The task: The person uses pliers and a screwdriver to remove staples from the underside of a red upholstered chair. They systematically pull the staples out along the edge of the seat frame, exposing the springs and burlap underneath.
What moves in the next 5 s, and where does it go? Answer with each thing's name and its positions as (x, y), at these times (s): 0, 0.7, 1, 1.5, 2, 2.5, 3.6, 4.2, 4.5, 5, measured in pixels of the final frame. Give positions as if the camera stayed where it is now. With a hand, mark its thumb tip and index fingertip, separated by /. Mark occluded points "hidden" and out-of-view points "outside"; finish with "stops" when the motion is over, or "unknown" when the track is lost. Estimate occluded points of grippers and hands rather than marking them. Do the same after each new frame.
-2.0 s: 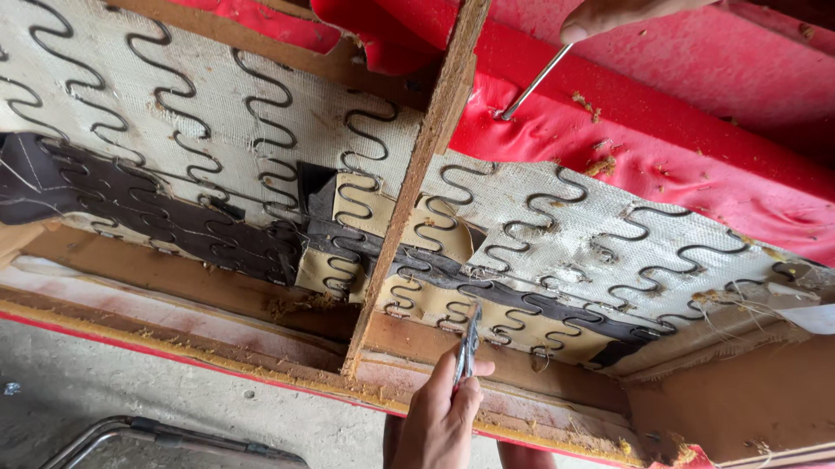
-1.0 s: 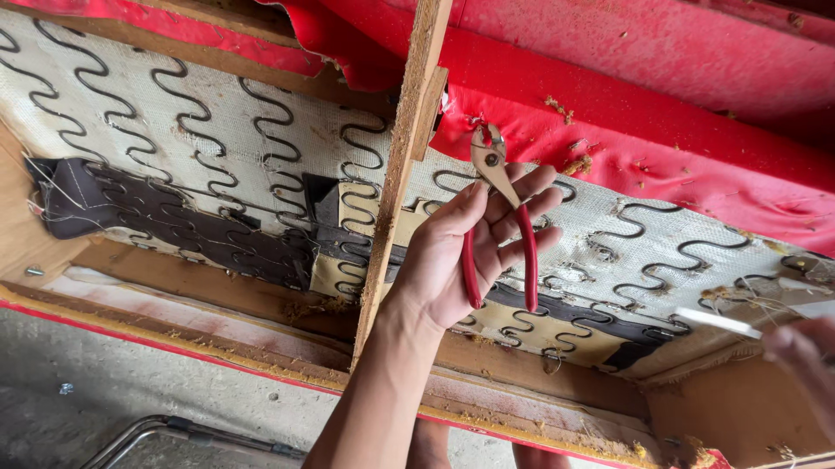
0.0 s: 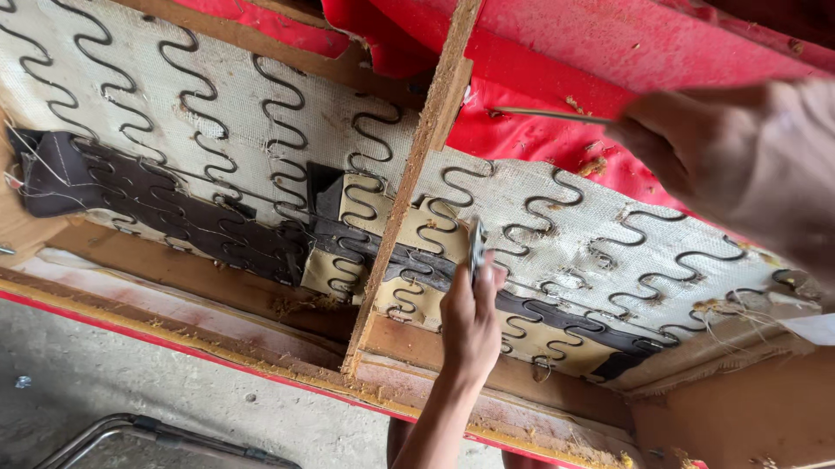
red-handled pliers: (476, 255) (466, 304) (468, 304) (470, 303) (480, 294) (475, 265) (481, 264) (494, 200) (496, 186) (513, 189)
flathead screwdriver: (574, 117) (545, 115) (547, 116) (541, 139) (558, 98) (570, 102) (569, 94) (674, 200) (665, 259) (649, 274)
left hand: (484, 271)/(494, 263) (470, 315)/(485, 314) (471, 317)/(486, 318) (472, 318)/(489, 321) (484, 312)/(503, 312) (474, 271)/(498, 268) (475, 262)/(504, 260) (485, 184)/(523, 190) (476, 162)/(533, 170) (482, 160)/(534, 146)
right hand: (624, 142)/(637, 140) (610, 143)/(579, 122) (609, 153)/(585, 126) (601, 173)/(560, 134) (635, 82)/(605, 85) (612, 78)/(603, 81) (605, 66)/(606, 69) (730, 204)/(720, 206) (713, 273)/(705, 270) (691, 287)/(686, 285)

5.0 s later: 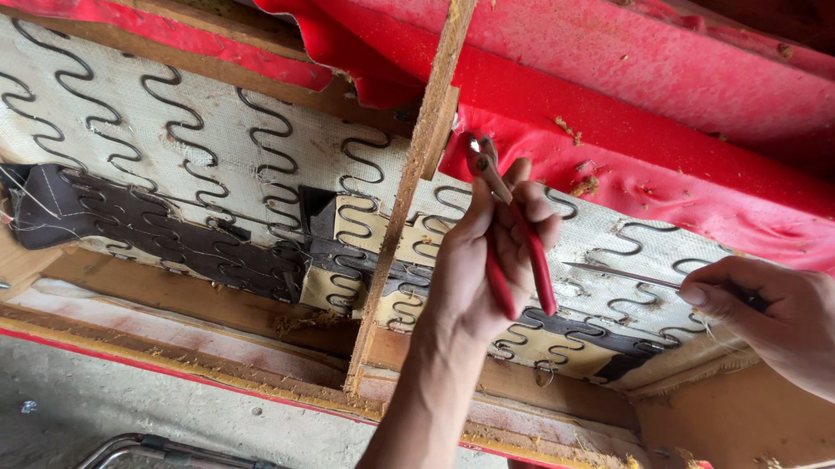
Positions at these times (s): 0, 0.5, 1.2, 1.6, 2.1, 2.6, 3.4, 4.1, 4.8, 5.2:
red-handled pliers: (505, 208) (477, 248) (526, 257) (508, 255) (500, 245) (496, 245) (487, 265) (536, 229) (551, 207) (543, 216)
flathead screwdriver: (646, 279) (678, 294) (596, 214) (595, 225) (591, 223) (590, 218) (563, 221) (574, 207) (561, 252) (571, 326)
left hand: (473, 180)/(524, 165) (483, 255)/(489, 257) (533, 276)/(528, 273) (515, 273)/(508, 278) (503, 262)/(499, 258) (496, 265)/(496, 256) (485, 284)/(488, 284) (538, 253)/(530, 255) (558, 203)/(551, 222) (553, 204)/(549, 225)
right hand: (688, 293)/(683, 289) (716, 330)/(703, 322) (608, 267)/(614, 234) (599, 274)/(608, 234) (591, 276)/(599, 235) (586, 287)/(601, 247) (558, 241)/(545, 225) (573, 240)/(554, 229) (557, 280)/(545, 270) (575, 353)/(569, 341)

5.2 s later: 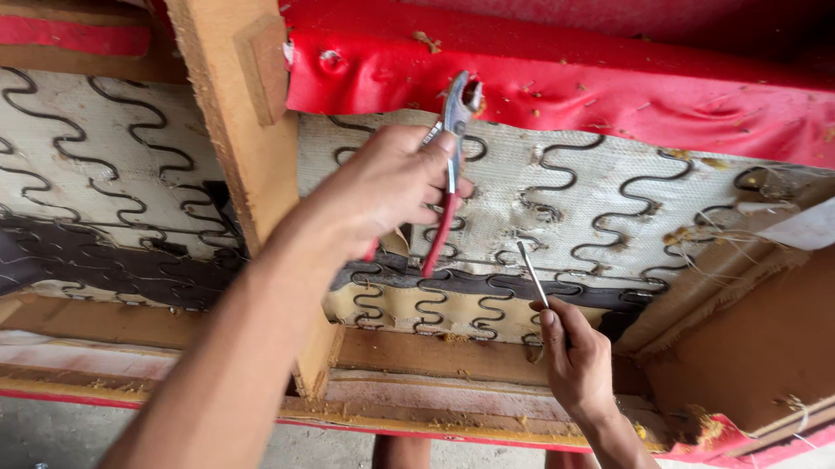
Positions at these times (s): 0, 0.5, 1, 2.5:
red-handled pliers: (447, 154) (466, 135) (482, 271) (474, 194)
flathead screwdriver: (538, 284) (575, 285) (553, 141) (544, 163)
left hand: (450, 135)/(462, 165) (476, 152)/(481, 157) (484, 294)/(499, 288) (472, 199)/(489, 206)
right hand: (546, 313)/(540, 302) (587, 316)/(574, 305) (566, 185)/(565, 165) (539, 202)/(532, 174)

